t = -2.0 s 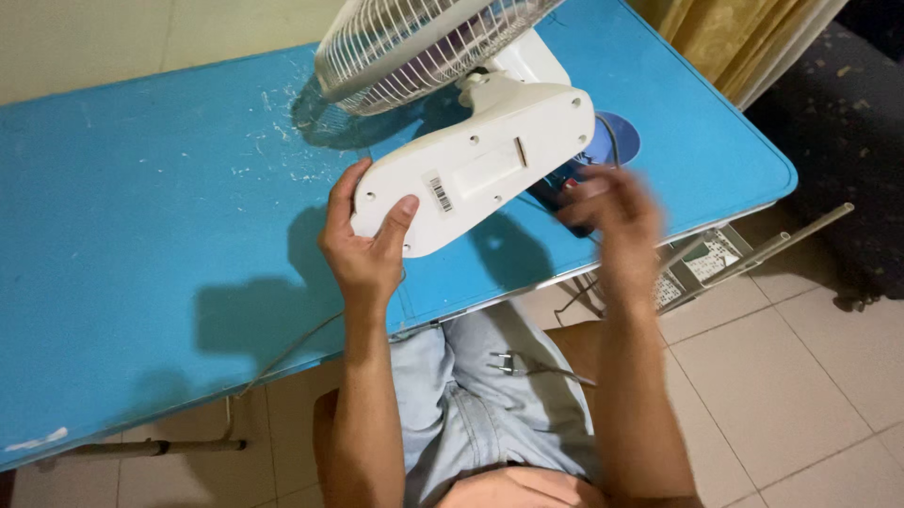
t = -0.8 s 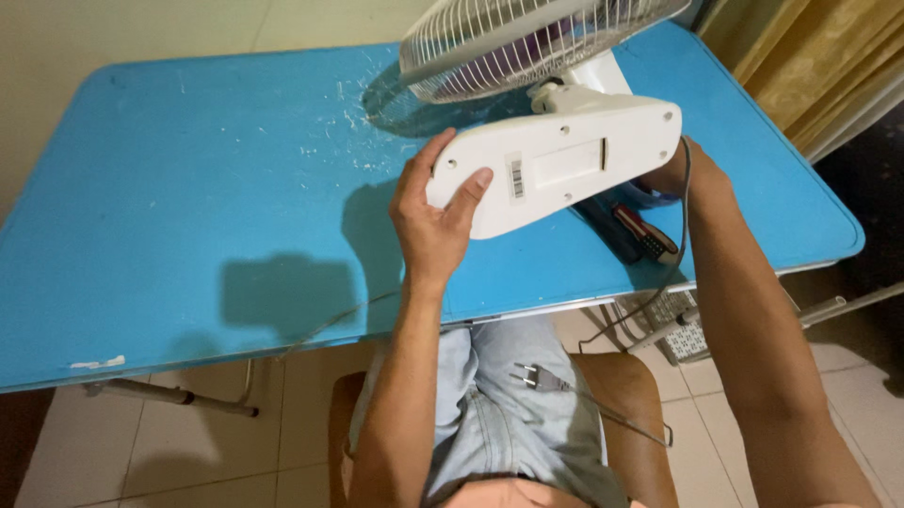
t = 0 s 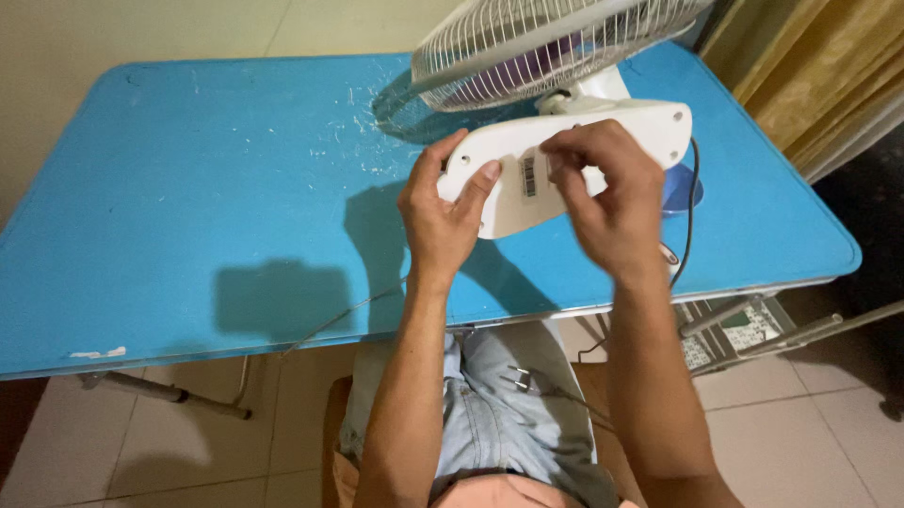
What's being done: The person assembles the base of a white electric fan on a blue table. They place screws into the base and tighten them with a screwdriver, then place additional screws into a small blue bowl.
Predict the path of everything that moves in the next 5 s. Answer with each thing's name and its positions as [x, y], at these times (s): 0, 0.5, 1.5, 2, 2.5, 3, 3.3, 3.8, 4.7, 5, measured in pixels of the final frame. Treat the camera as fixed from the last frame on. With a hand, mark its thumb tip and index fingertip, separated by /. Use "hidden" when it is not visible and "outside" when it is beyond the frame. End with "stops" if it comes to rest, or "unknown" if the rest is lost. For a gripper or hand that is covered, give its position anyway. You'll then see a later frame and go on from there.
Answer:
white electric fan: [562, 102] [554, 111] [561, 126] [602, 143] [605, 152] [542, 158] [549, 155] [553, 152] [554, 143] [555, 142]
small metal screw: [544, 151] [517, 159] hidden hidden [457, 165] [463, 157] [464, 149] stops
left hand: [492, 164]/[463, 133] [495, 166]/[467, 127] [482, 181]/[455, 134] [485, 178]/[450, 133] [484, 176]/[450, 135] [487, 172]/[455, 130] [491, 168]/[466, 129] [493, 163]/[466, 123] [495, 164]/[464, 116] [494, 165]/[467, 115]
right hand: [561, 164]/[553, 146] [525, 156]/[518, 140] [469, 168]/[464, 160] [466, 165]/[469, 144] [470, 170]/[481, 145] [499, 418]/[485, 391] [491, 411]/[479, 401] [524, 444]/[511, 428] [449, 418]/[441, 402] [426, 386]/[414, 359]

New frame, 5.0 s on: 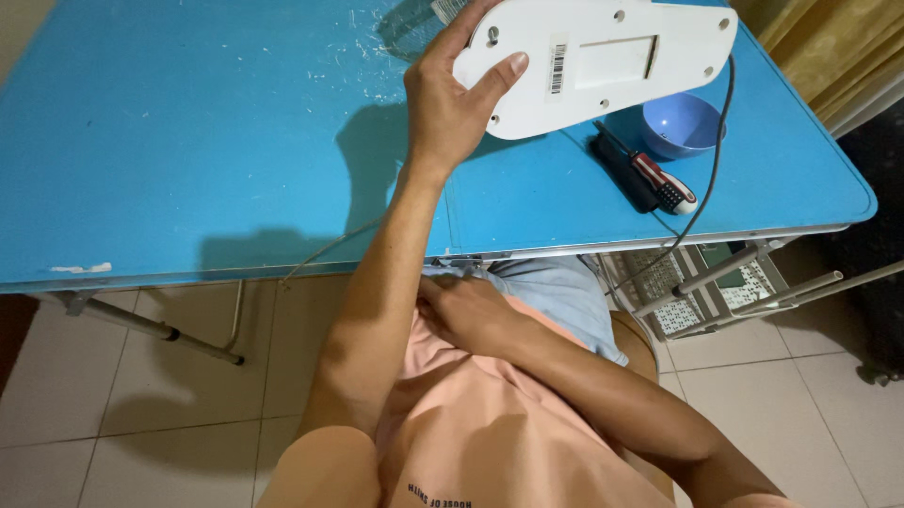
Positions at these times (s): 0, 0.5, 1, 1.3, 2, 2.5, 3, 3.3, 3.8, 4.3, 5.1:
white electric fan: [590, 35] [590, 34] [614, 8] [616, 5] outside [573, 2] [563, 6] [564, 5] [561, 9] [564, 7] [542, 1]
small metal screw: [493, 34] [492, 40] [497, 39] [494, 41] [491, 49] [489, 55] [491, 61] [490, 65] [490, 67] stops
left hand: [519, 62]/outside [521, 64]/[493, 2] [506, 75]/outside [513, 76]/[491, 4] [507, 79]/[494, 10] [506, 78]/[480, 37] [507, 83]/[482, 38] [507, 83]/[482, 42] [508, 84]/[481, 43] [507, 85]/[482, 46] [514, 90]/[485, 46]
right hand: [428, 311]/[416, 283] [563, 291]/[562, 276] [509, 73]/[510, 49] [505, 44]/[505, 29] [497, 53]/[507, 42] [492, 67]/[502, 55] [500, 79]/[502, 55] [496, 79]/[497, 56] [492, 73]/[500, 63] [496, 81]/[497, 62] [533, 46]/[542, 16]

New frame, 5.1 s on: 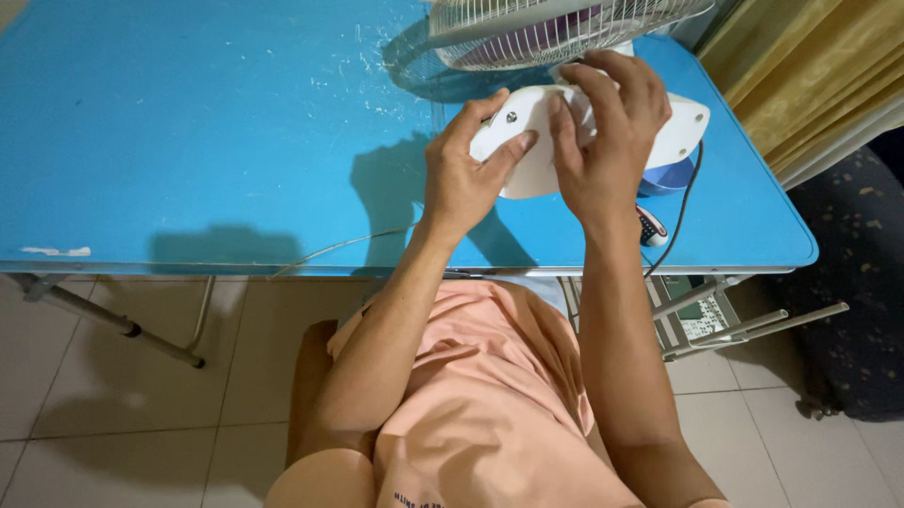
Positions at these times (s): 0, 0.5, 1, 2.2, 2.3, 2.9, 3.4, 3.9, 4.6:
white electric fan: [562, 63] [570, 51] [575, 50] [586, 43] [589, 40] [633, 71] [630, 70] [595, 78] [595, 66]
flag-patterned screwdriver: [647, 223] [647, 223] [647, 223] [647, 223] [647, 223] [647, 223] [647, 223] [638, 208] [697, 231]
small metal screw: [511, 117] [511, 112] [507, 101] [503, 87] [509, 85] hidden hidden [513, 88] [513, 86]
left hand: [529, 136]/[506, 94] [526, 132]/[502, 89] [525, 136]/[497, 79] [521, 124]/[493, 70] [522, 123]/[495, 68] [525, 129]/[498, 67] stops
right hand: [551, 102]/[563, 78] [522, 131]/[542, 68] [529, 185]/[534, 67] [531, 144]/[520, 94] [533, 126]/[524, 90] [514, 93]/[526, 81] [509, 89]/[525, 74] [652, 227]/[659, 197] [740, 267]/[734, 239]

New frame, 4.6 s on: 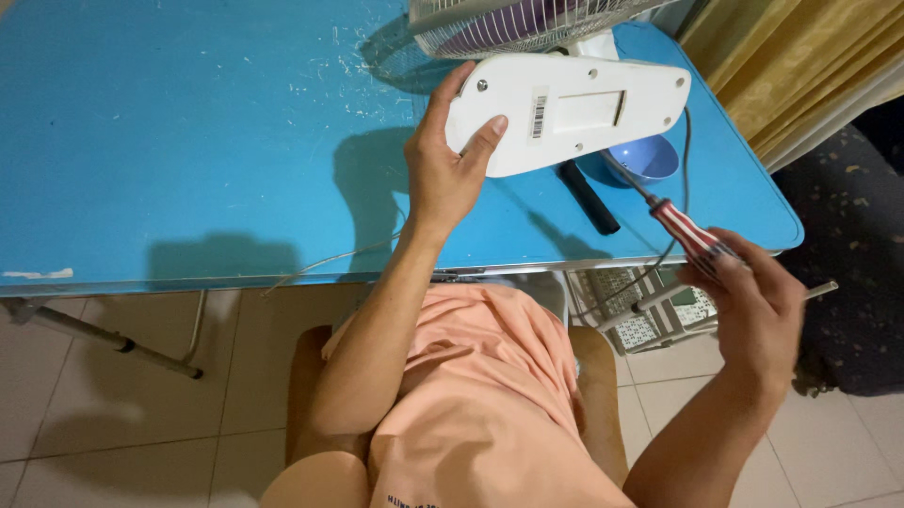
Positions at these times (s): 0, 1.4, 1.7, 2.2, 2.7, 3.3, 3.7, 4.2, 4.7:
white electric fan: [562, 61] [547, 67] [550, 70] [545, 67] [542, 65] [544, 68] [553, 61] [547, 69] [547, 68]
flag-patterned screwdriver: [675, 222] [586, 175] [571, 170] [569, 144] [563, 163] [576, 139] [571, 155] [586, 137] [588, 140]
small metal screw: [482, 85] [488, 94] [487, 101] [467, 100] [476, 98] stops
right hand: [721, 255]/[714, 227] [638, 220]/[652, 187] [612, 181]/[645, 153] [636, 156]/[693, 110] [655, 169]/[691, 127] [644, 142]/[714, 93] [630, 151]/[683, 112] [672, 141]/[739, 90] [663, 152]/[746, 108]

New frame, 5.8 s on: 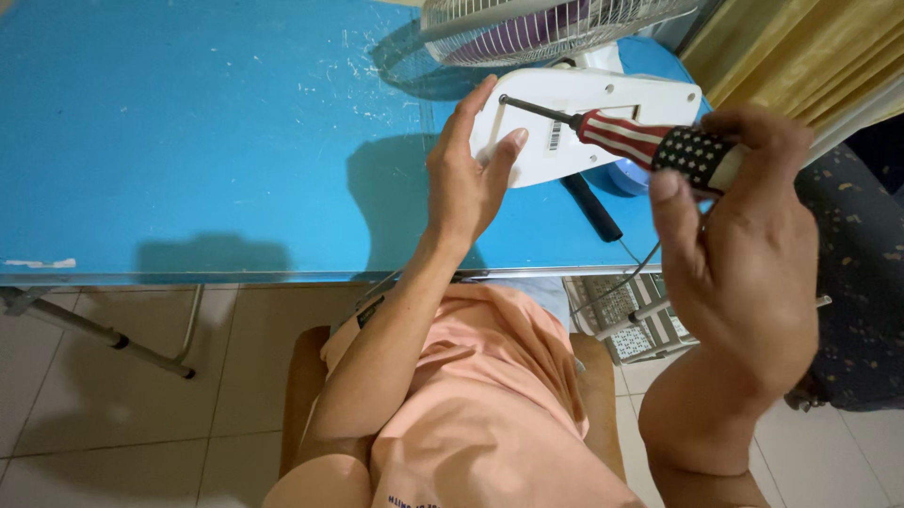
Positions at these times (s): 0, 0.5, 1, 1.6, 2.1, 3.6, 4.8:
right hand: [662, 172]/[725, 124] [653, 169]/[714, 130] [640, 172]/[701, 136] [653, 160]/[714, 119] [648, 161]/[715, 121] [689, 140]/[749, 99] [675, 163]/[746, 119]

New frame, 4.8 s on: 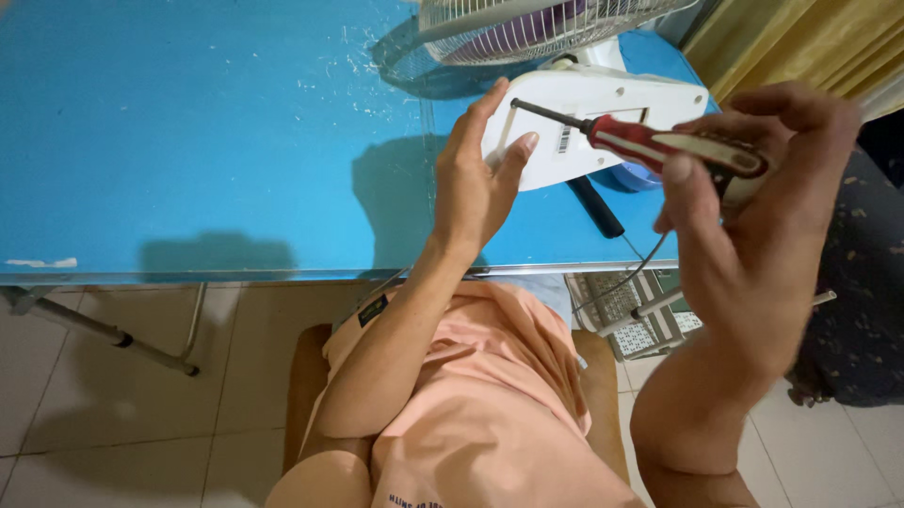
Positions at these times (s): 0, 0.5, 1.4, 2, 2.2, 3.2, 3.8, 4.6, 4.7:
white electric fan: [571, 73] [569, 73] [565, 76] [567, 79] [565, 79] [568, 76] [570, 74] [564, 90] [562, 94]
flag-patterned screwdriver: [636, 143] [637, 141] [632, 152] [639, 158] [635, 171] [682, 236] [563, 221] [567, 221] [570, 225]
small metal screw: [516, 103] [518, 103] [518, 105] [518, 109] [520, 110] [502, 101] [480, 97] hidden hidden
left hand: [532, 136]/[501, 81] [531, 138]/[500, 81] [532, 140]/[503, 83] [535, 142]/[504, 86] [537, 144]/[506, 88] [518, 134]/[489, 80] [500, 131]/[472, 92] [472, 173]/[450, 134] [463, 184]/[440, 147]
right hand: [678, 164]/[749, 120] [691, 152]/[760, 112] [666, 169]/[738, 140] [694, 158]/[738, 148] [693, 168]/[722, 163] [753, 235]/[742, 234] [574, 245]/[588, 224] [571, 234]/[582, 219] [572, 235]/[582, 220]

